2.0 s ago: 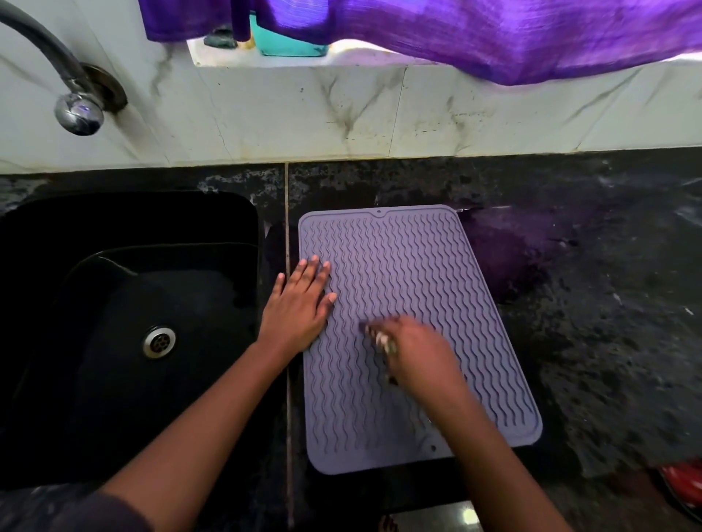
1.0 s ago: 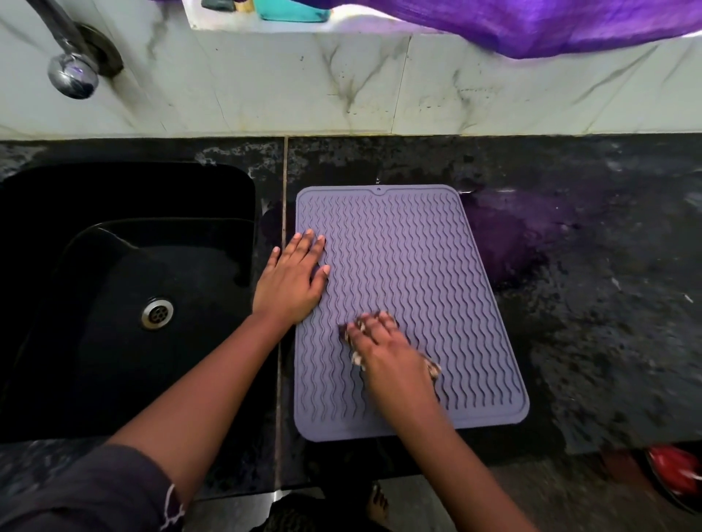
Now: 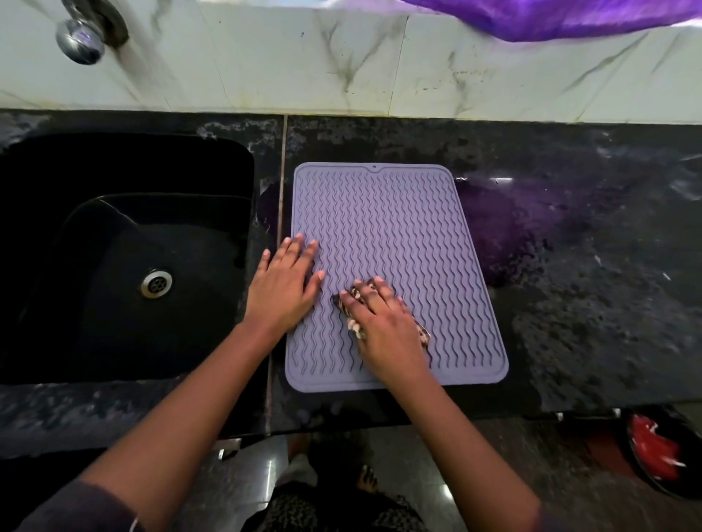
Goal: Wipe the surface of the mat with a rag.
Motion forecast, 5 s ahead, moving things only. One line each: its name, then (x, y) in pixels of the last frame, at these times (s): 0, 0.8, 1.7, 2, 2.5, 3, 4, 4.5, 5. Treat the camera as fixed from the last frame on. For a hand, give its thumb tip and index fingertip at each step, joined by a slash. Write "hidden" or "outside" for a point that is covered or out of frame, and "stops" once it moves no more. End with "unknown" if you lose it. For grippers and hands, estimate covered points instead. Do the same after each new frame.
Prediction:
brown checkered rag: (378, 318) (419, 395) (328, 179) (319, 194) (318, 194) (317, 207) (311, 212) (305, 265) (309, 281)
left hand: (319, 267)/(311, 234) (316, 270)/(307, 238) (293, 188)/(295, 166) (291, 186)/(293, 163) (285, 183)/(293, 163) (285, 183)/(293, 164) (287, 184)/(296, 164) (300, 187)/(297, 165) (301, 189)/(297, 166)
right hand: (357, 319)/(346, 281) (397, 452)/(378, 390) (296, 171)/(314, 158) (307, 185)/(304, 175) (297, 185)/(302, 164) (296, 201)/(301, 179) (298, 204)/(295, 182) (298, 254)/(292, 223) (295, 272)/(296, 244)

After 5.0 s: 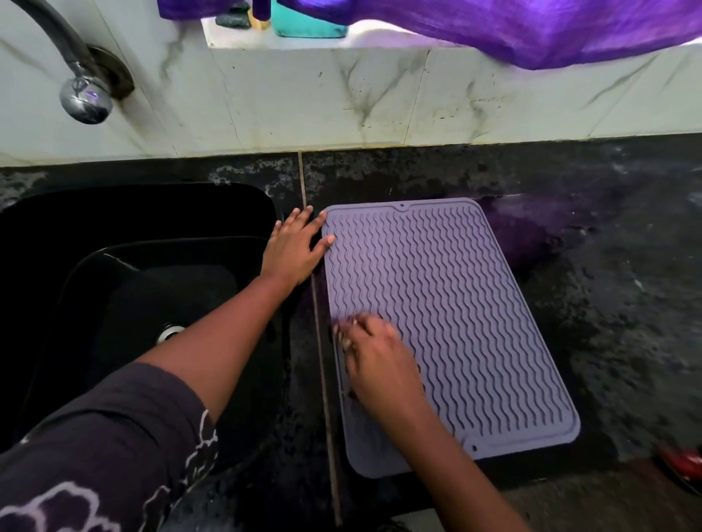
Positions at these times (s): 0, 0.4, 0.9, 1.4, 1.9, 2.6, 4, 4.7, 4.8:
brown checkered rag: (362, 346) (372, 336) (375, 361) (396, 383) (422, 463) (416, 500) (375, 208) (474, 190) (426, 188)
left hand: (330, 236)/(322, 210) (333, 262)/(329, 233) (334, 263)/(329, 235) (344, 276)/(336, 245) (345, 282)/(338, 252) (345, 282)/(339, 253) (332, 239)/(322, 216) (336, 239)/(325, 215) (343, 238)/(331, 213)
right hand: (347, 337)/(342, 304) (338, 336)/(337, 303) (335, 350)/(337, 314) (356, 352)/(344, 314) (369, 429)/(349, 378) outside/(365, 481) (341, 216)/(331, 204) (419, 194)/(414, 191) (378, 200)/(368, 191)

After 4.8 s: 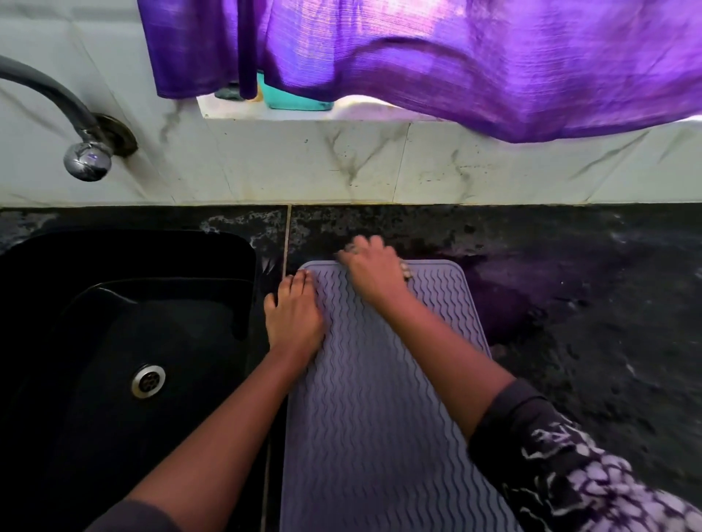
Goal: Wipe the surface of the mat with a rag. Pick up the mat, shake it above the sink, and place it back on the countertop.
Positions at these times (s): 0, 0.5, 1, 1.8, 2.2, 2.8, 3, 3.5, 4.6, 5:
purple silicone drying mat: (391, 392) (391, 392) (391, 392) (391, 392) (391, 392) (391, 392) (391, 392) (392, 387) outside outside
brown checkered rag: (377, 264) (429, 237) (474, 267) (533, 312) stops
left hand: (313, 296)/(306, 269) (311, 300)/(307, 272) (311, 300)/(307, 274) (311, 303)/(308, 277) (312, 303)/(308, 277) (311, 305)/(307, 276) (311, 296)/(308, 278) (317, 268)/(309, 258) outside outside
right hand: (351, 261)/(344, 250) (385, 259)/(383, 251) (444, 263)/(432, 248) (519, 314)/(520, 276) (545, 303)/(562, 305) (530, 292)/(536, 288) (533, 262)/(553, 244) (448, 268)/(444, 260) outside outside

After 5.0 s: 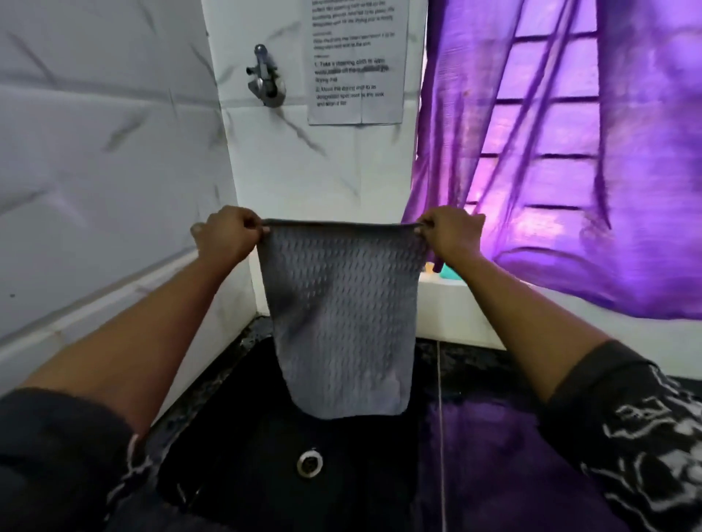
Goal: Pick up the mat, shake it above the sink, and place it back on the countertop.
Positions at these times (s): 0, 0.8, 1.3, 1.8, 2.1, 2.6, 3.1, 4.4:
purple silicone drying mat: (343, 322) (675, 489) (549, 456) (540, 462) (549, 460) (563, 481) (571, 517) (571, 517)
left hand: (267, 225)/(262, 226) (496, 255)/(485, 257) (476, 343)/(470, 343) (475, 443)/(458, 424) (483, 527)/(459, 525) outside (508, 530)/(461, 500) outside
right hand: (421, 227)/(419, 225) outside (599, 355)/(598, 352) (605, 461)/(609, 450) outside outside outside outside

